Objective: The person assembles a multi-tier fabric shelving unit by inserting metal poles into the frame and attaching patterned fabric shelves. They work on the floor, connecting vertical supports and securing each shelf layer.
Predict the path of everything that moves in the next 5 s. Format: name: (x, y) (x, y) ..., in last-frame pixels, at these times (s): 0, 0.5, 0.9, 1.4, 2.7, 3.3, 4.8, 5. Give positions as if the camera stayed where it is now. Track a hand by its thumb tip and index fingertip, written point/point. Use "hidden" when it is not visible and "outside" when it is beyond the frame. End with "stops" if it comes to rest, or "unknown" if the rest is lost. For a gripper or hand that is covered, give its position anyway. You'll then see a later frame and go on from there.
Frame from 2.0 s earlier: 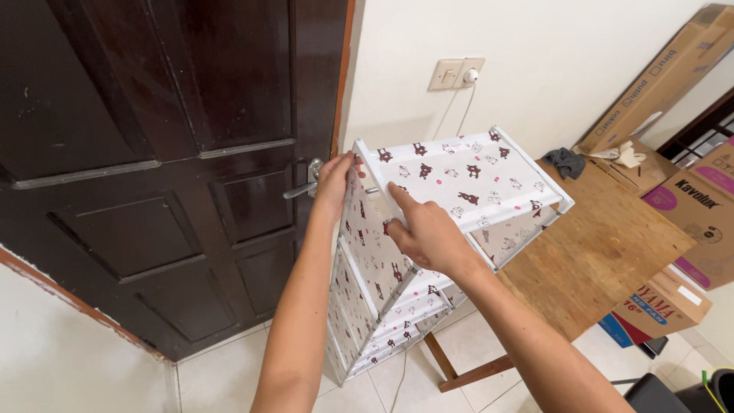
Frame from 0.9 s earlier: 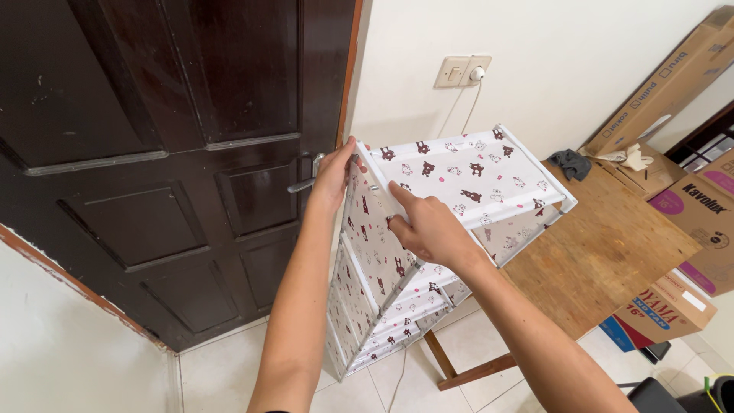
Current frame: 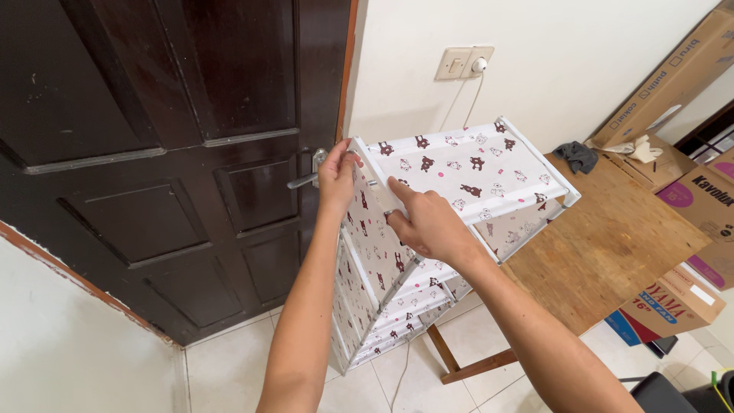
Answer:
bear-print fabric shelving unit: (431, 229) (431, 229) (439, 223) (456, 204) (462, 207) (462, 211) (477, 208) (476, 209)
white plastic side connector bar: (382, 184) (378, 188) (361, 208) (343, 221) (360, 211) (354, 215) (373, 209) (375, 209)
left hand: (352, 154)/(353, 141) (351, 134)/(357, 152) (335, 141)/(345, 153) (328, 147)/(337, 155) (352, 175)/(336, 150) (352, 178)/(340, 152) (366, 211)/(355, 176) (368, 207)/(356, 174)
right hand: (396, 215)/(395, 182) (390, 216)/(387, 187) (362, 149)/(356, 145) (360, 152)/(353, 155) (376, 199)/(374, 194) (372, 191)/(365, 177) (399, 214)/(400, 212) (397, 213)/(395, 210)

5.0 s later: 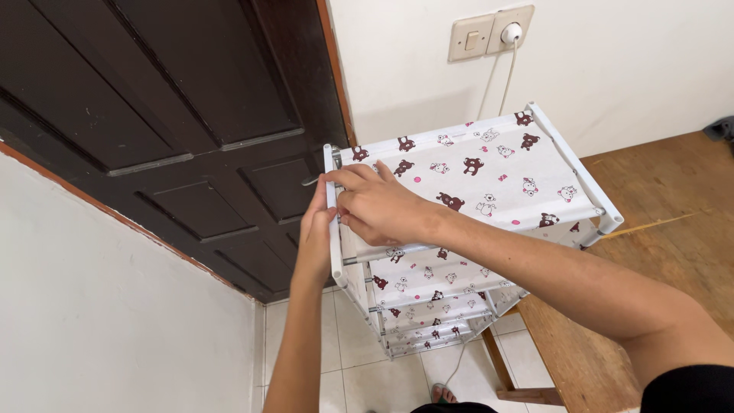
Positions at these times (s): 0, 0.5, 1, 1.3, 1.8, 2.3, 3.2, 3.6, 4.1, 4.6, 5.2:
left hand: (327, 210)/(328, 173) (335, 224)/(321, 185) (337, 237)/(332, 197) (331, 236)/(331, 197) (331, 236)/(333, 196) (331, 235)/(332, 198) (339, 237)/(330, 218) (335, 237)/(329, 216) stops
right hand: (347, 221)/(350, 216) (369, 258)/(366, 249) (366, 270)/(360, 258) (365, 267)/(362, 257) (362, 266)/(365, 259) (358, 269)/(363, 262) (366, 225)/(364, 216) (362, 219)/(362, 215) (354, 217)/(359, 214) (355, 218)/(353, 207) (364, 263)/(363, 254)

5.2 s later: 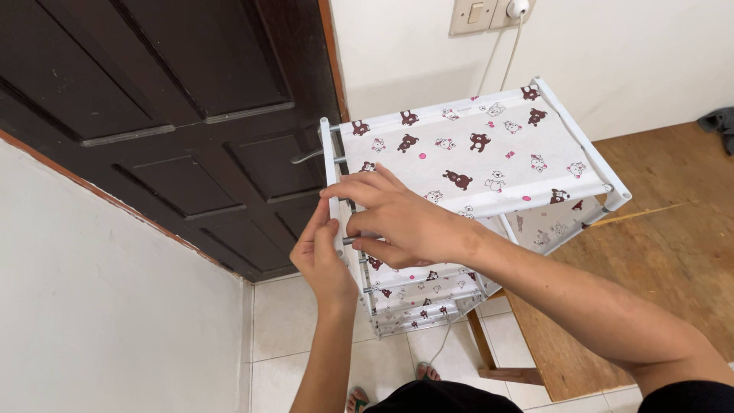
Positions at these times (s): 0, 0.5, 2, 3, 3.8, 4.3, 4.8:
bear-print fabric shelving unit: (445, 203) (447, 205) (444, 205) (460, 238) (451, 244) (465, 255) (468, 268)
white plastic side connector bar: (331, 187) (334, 190) (333, 185) (342, 174) (339, 180) (344, 176) (344, 176)
left hand: (327, 224)/(326, 199) (328, 225)/(327, 201) (329, 221)/(327, 196) (353, 168)/(330, 156) (352, 209)/(345, 186) (344, 237)/(340, 217) (343, 267)/(342, 232)
right hand: (359, 252)/(359, 243) (363, 255)/(365, 248) (351, 250)/(354, 240) (578, 147)/(576, 132) (589, 163)/(553, 161) (637, 187)/(582, 179) (632, 221)/(589, 198)

